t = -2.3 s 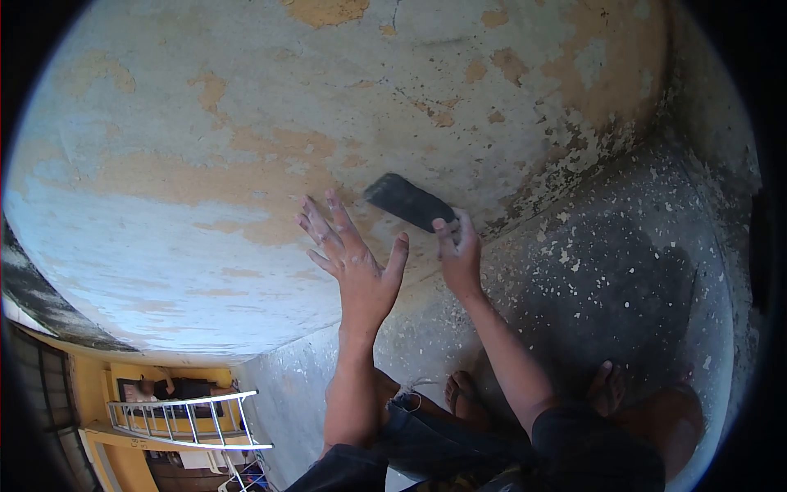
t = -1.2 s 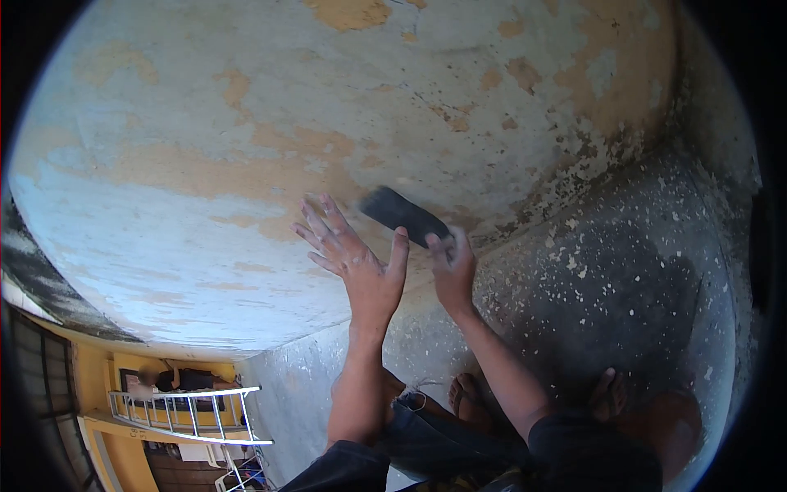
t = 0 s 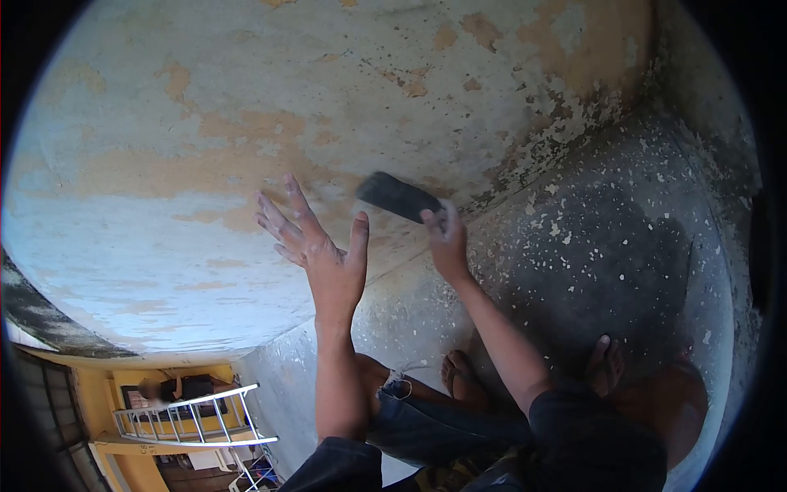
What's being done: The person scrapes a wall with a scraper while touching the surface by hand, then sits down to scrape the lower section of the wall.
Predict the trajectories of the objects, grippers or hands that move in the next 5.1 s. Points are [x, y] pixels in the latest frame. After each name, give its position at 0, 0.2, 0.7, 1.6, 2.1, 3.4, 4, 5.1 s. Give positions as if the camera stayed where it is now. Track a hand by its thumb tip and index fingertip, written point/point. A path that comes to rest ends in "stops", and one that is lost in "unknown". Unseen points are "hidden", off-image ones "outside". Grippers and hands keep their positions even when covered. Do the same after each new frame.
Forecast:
dark folded sandpaper scraper: [400, 198] [405, 202] [416, 219] [402, 210] [400, 213] [400, 235] [387, 235] [403, 238]
right hand: [424, 211]/[430, 204] [426, 214]/[432, 206] [433, 232]/[440, 226] [427, 223]/[432, 216] [422, 227]/[430, 221] [420, 243]/[431, 236] [406, 245]/[414, 238] [422, 245]/[433, 238]

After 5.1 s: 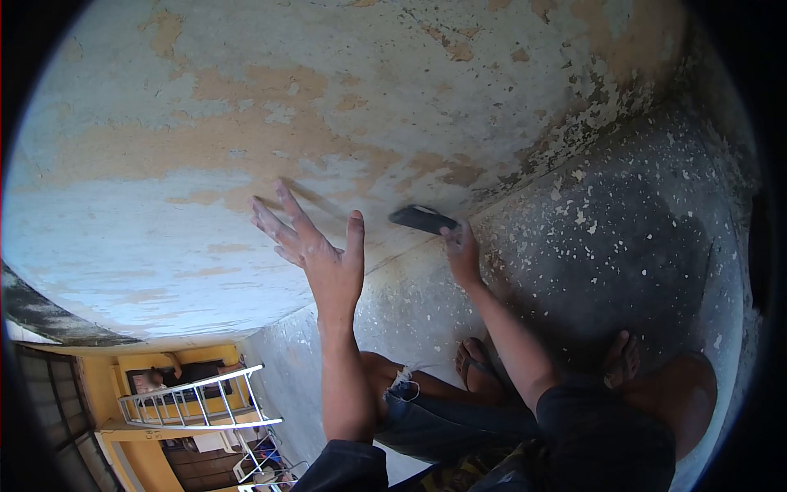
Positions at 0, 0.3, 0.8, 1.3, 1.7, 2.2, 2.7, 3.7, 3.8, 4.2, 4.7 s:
dark folded sandpaper scraper: [423, 219] [410, 218] [406, 221] [412, 218] [420, 220] [422, 222] [416, 221] [432, 223] [415, 217] [436, 222] [424, 229]
left hand: [361, 214]/[276, 184] [366, 213]/[283, 179] stops
right hand: [443, 227]/[454, 220] [432, 226]/[442, 217] [427, 230]/[438, 222] [434, 225]/[444, 218] [441, 232]/[452, 224] [443, 230]/[452, 224] [435, 232]/[443, 227] [455, 233]/[466, 226] [439, 225]/[449, 217] [456, 234]/[466, 228] [446, 241]/[457, 234]

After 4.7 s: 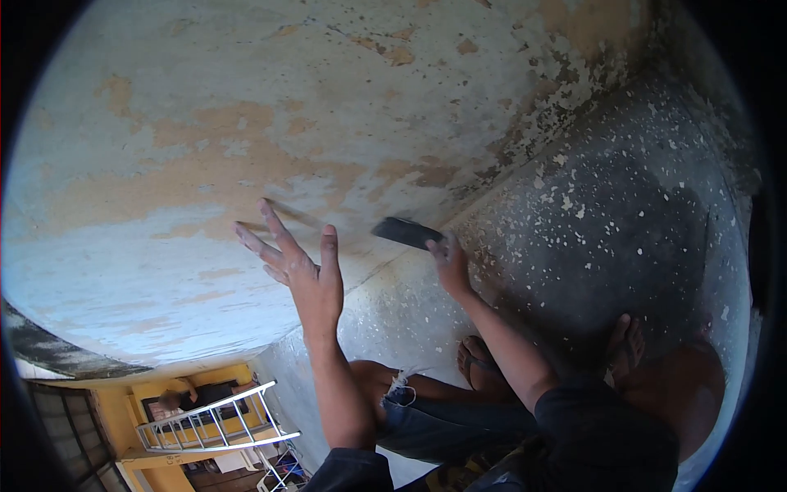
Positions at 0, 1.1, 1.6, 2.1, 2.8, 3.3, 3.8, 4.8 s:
dark folded sandpaper scraper: [408, 234] [391, 222] [382, 216] [389, 212] [288, 228] [309, 198] [306, 217] [321, 190]
right hand: [431, 242]/[443, 235] [415, 227]/[422, 217] [408, 224]/[415, 214] [412, 218]/[421, 208] [339, 224]/[345, 198] [372, 186]/[349, 175] [382, 233]/[354, 207] [382, 200]/[387, 177]

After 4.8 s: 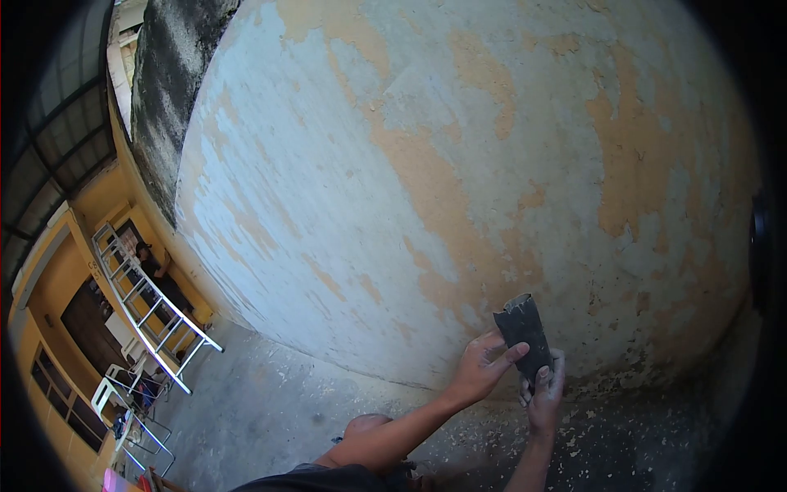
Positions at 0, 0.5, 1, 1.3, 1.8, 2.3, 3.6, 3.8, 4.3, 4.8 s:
dark folded sandpaper scraper: [524, 337] [525, 342] [530, 342] [521, 358] [500, 348] [511, 356] [520, 373] [514, 344] [516, 349] [526, 363]
left hand: [526, 347]/[527, 341] [524, 352]/[526, 349] [522, 358]/[523, 336] [495, 323]/[473, 282] [485, 311]/[464, 274] [539, 368]/[519, 376] [499, 327]/[482, 282] [504, 322]/[484, 280] [495, 318]/[469, 276] [501, 327]/[484, 281]
right hand: [546, 365]/[541, 356] [540, 366]/[534, 354] [539, 362]/[539, 354] [526, 372]/[526, 366] [506, 364]/[509, 360] [512, 370]/[515, 367] [523, 385]/[526, 383] [524, 364]/[528, 362] [522, 366]/[525, 364] [530, 376]/[532, 374]

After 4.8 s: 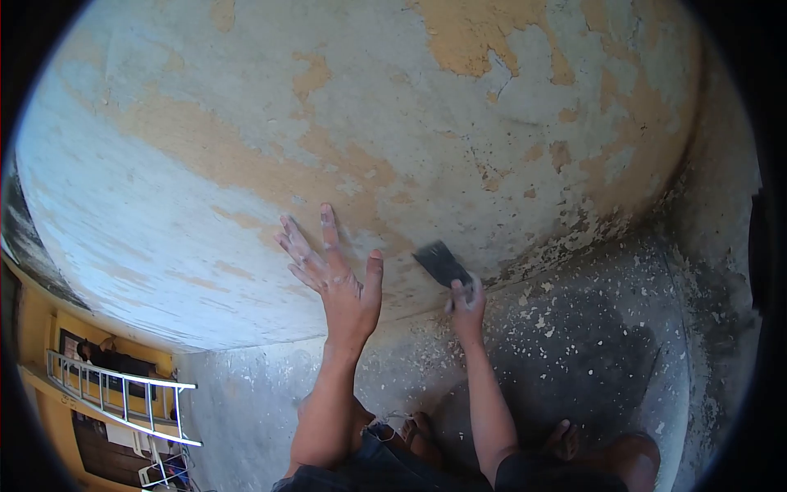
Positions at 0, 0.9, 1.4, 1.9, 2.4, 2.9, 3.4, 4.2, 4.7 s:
dark folded sandpaper scraper: [443, 267] [445, 275] [455, 286] [455, 284] [455, 278] [444, 267] [434, 265] [432, 260] [403, 251]
right hand: [454, 281]/[457, 276] [454, 292]/[458, 284] [464, 299]/[467, 295] [463, 294]/[468, 289] [460, 296]/[464, 292] [457, 282]/[461, 278] [450, 285]/[456, 281] [445, 280]/[449, 278] [428, 278]/[432, 274]

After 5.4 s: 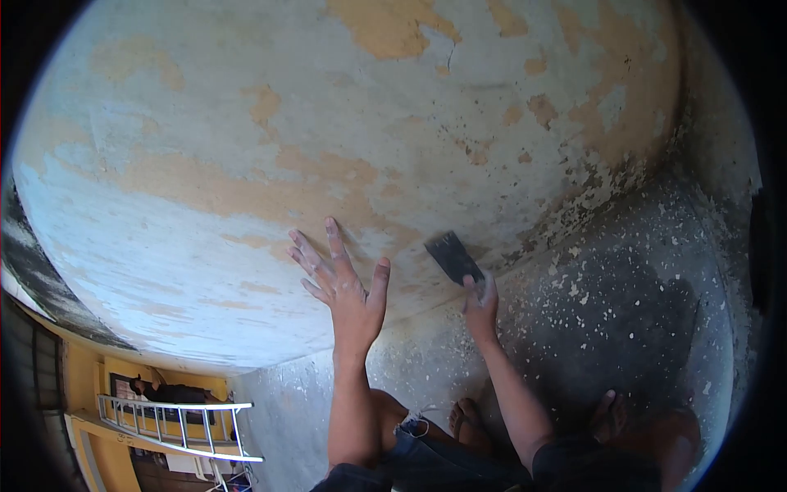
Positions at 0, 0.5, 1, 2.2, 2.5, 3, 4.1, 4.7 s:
dark folded sandpaper scraper: [454, 260] [433, 255] [390, 253] [393, 272] [353, 254] [376, 265] [458, 273] [425, 241]
left hand: [388, 261]/[327, 222] [391, 263]/[327, 222] [380, 271]/[310, 238] [351, 279]/[286, 249] [349, 282]/[285, 252] [356, 275]/[288, 250] [359, 265]/[300, 237] [396, 259]/[326, 228]
right hand: [461, 272]/[468, 267] [452, 270]/[460, 263] [416, 269]/[425, 265] [406, 285]/[416, 282] [375, 270]/[388, 265] [394, 279]/[404, 275] [470, 287]/[477, 282] [451, 255]/[458, 248]

